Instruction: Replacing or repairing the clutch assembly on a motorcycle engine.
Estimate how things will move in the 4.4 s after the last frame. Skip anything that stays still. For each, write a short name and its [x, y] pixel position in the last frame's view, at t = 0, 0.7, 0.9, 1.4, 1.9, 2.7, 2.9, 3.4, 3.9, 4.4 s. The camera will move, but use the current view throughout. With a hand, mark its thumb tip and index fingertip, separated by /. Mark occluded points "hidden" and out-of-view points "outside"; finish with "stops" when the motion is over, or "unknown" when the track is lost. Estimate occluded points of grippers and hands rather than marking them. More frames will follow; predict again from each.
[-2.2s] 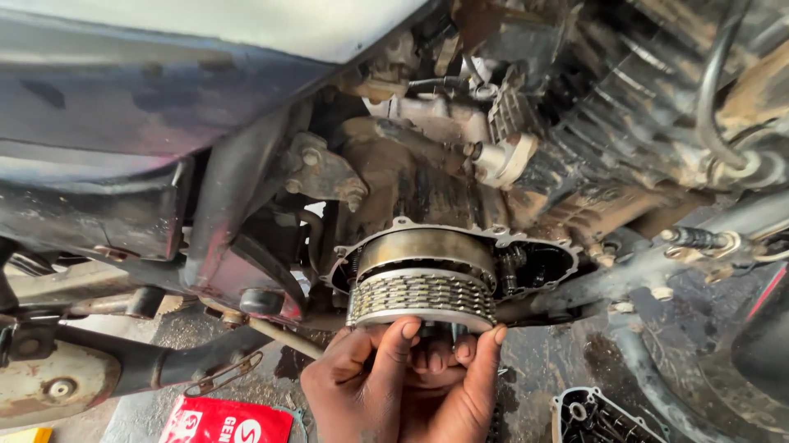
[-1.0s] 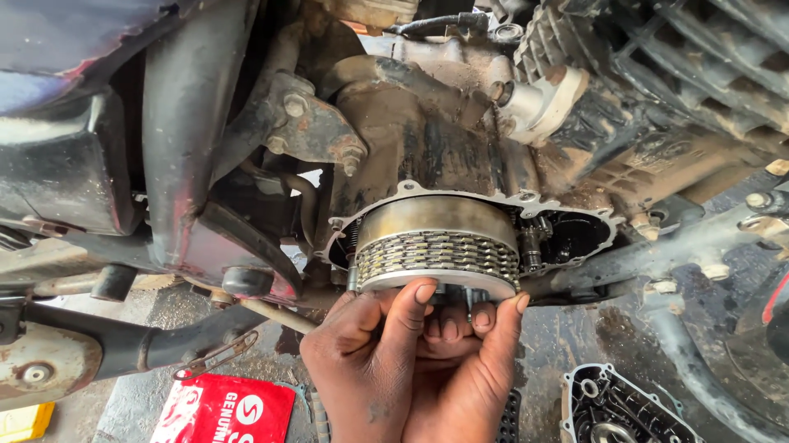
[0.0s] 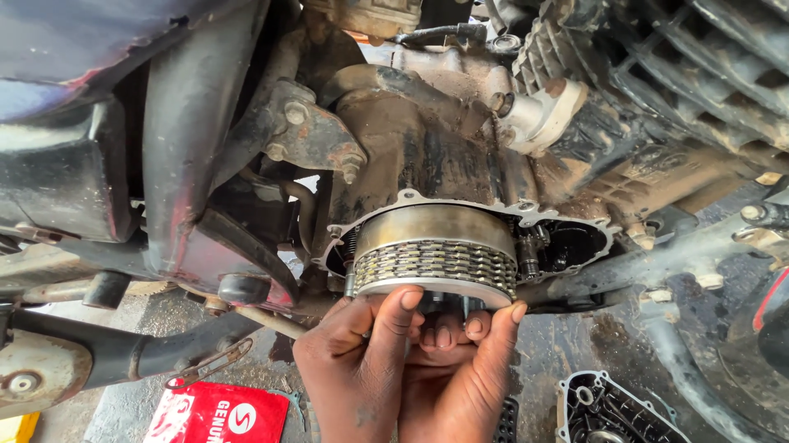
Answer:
round metal clutch plate pack: [434, 274] [430, 279] [427, 278] [423, 282] [444, 294] [446, 287] [443, 286] [450, 285] [455, 291] [459, 296]
left hand: [409, 294]/[406, 308] [405, 302]/[400, 306] [387, 304]/[387, 321] [349, 319]/[312, 328] [370, 323]/[391, 330] [394, 316]/[416, 323] [385, 316]/[406, 325] [411, 313]/[427, 323] [414, 318]/[427, 324] [411, 330]/[429, 330]
right hand: [524, 315]/[474, 340] [516, 321]/[473, 343] [518, 316]/[477, 327] [498, 304]/[474, 311] [500, 328]/[483, 344] [510, 323]/[481, 348] [501, 317]/[475, 339] [509, 317]/[476, 346] [501, 320]/[476, 347] [495, 314]/[484, 347]

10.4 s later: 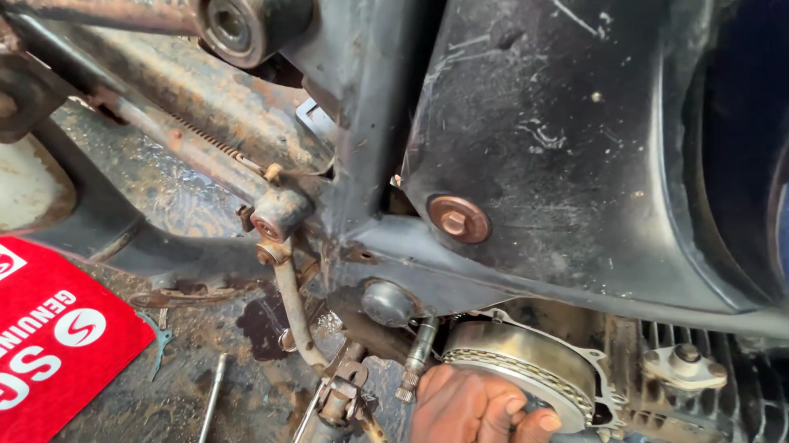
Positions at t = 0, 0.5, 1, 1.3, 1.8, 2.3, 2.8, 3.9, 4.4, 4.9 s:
round metal clutch plate pack: [523, 379] [525, 370] [526, 372] [554, 376] [576, 387] [573, 392] [566, 379] [551, 372] stops
left hand: [542, 402]/[511, 405] [554, 401]/[517, 402] [537, 390]/[537, 397] [579, 393]/[554, 406] [617, 391]/[571, 420] [608, 391]/[572, 419] [582, 376]/[552, 396] [562, 362]/[540, 385] [563, 366]/[542, 387] [559, 368]/[533, 389]

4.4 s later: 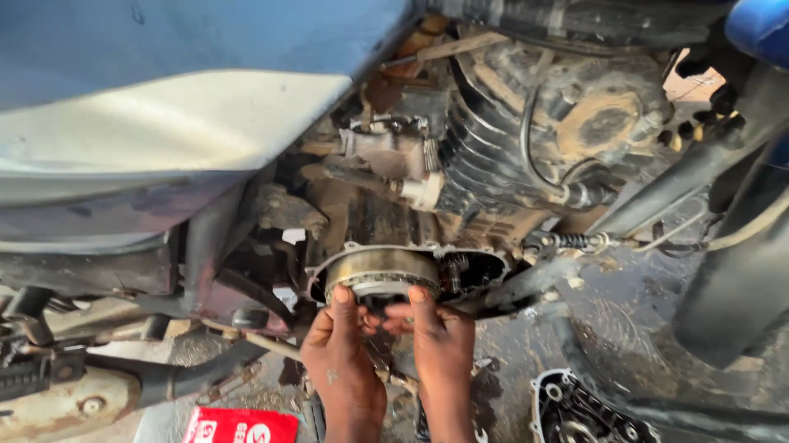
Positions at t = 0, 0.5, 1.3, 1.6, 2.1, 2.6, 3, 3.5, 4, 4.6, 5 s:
round metal clutch plate pack: [382, 289] [382, 287] [375, 285] [373, 291] [375, 298] [400, 291] [410, 286] [426, 290] [418, 292] [404, 291] [401, 289]
left hand: [338, 292]/[357, 307] [338, 294]/[358, 311] [332, 291]/[355, 304] [331, 298]/[355, 311] [360, 309]/[363, 326] [367, 296]/[376, 301] [369, 294]/[378, 308] [385, 299]/[396, 314] [376, 300]/[387, 315] [370, 297]/[384, 311] [367, 297]/[380, 306]
right hand: [415, 286]/[394, 308] [415, 286]/[397, 305] [412, 283]/[395, 298] [408, 297]/[390, 306] [406, 306]/[387, 328] [425, 297]/[408, 305] [433, 296]/[422, 297] [439, 308]/[440, 315] [435, 304]/[432, 315] [430, 298]/[422, 313] [428, 296]/[419, 312]

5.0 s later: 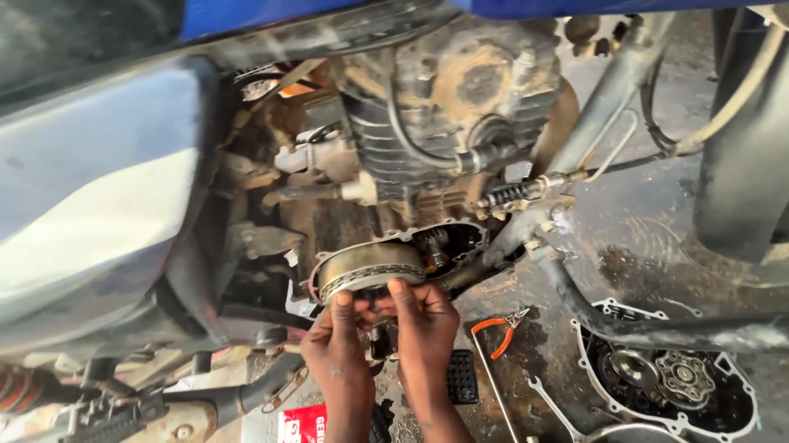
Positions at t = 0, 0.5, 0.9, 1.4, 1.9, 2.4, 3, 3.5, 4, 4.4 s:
round metal clutch plate pack: [372, 283] [368, 278] [366, 284] [364, 284] [360, 289] [354, 285] [347, 292] stops
left hand: [342, 298]/[360, 301] [335, 299]/[356, 306] [337, 297]/[359, 309] [336, 299]/[355, 305] [340, 299]/[346, 308] [336, 296]/[342, 307] [320, 314]/[338, 328] [323, 308]/[350, 317] [319, 305]/[343, 311] [323, 305]/[349, 310]
right hand: [396, 283]/[393, 298] [392, 286]/[390, 301] [397, 287]/[391, 300] [399, 287]/[394, 304] [399, 297]/[390, 310] [380, 291]/[368, 316] [382, 291]/[369, 311] [380, 292]/[364, 312] [384, 289]/[363, 306] [385, 289]/[362, 304]

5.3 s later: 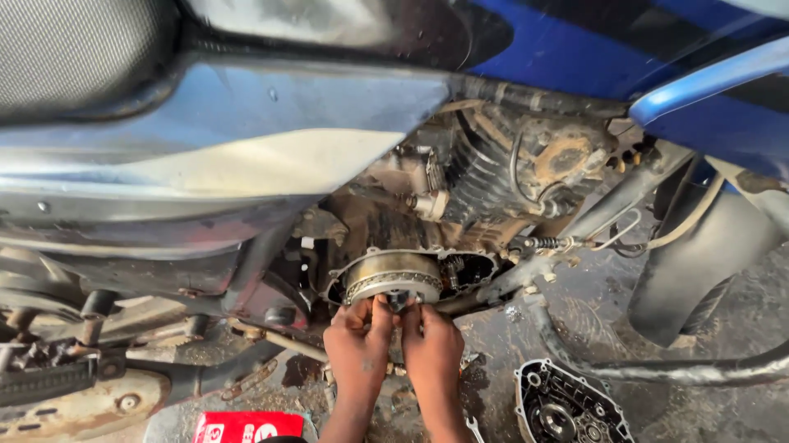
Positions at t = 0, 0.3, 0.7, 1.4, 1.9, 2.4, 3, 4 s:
right hand: [411, 301]/[406, 315] [415, 300]/[409, 315] [418, 301]/[405, 316] [410, 303]/[395, 315] [408, 300]/[394, 318] [410, 302]/[395, 314] [408, 304]/[396, 316] [434, 284]/[403, 309]

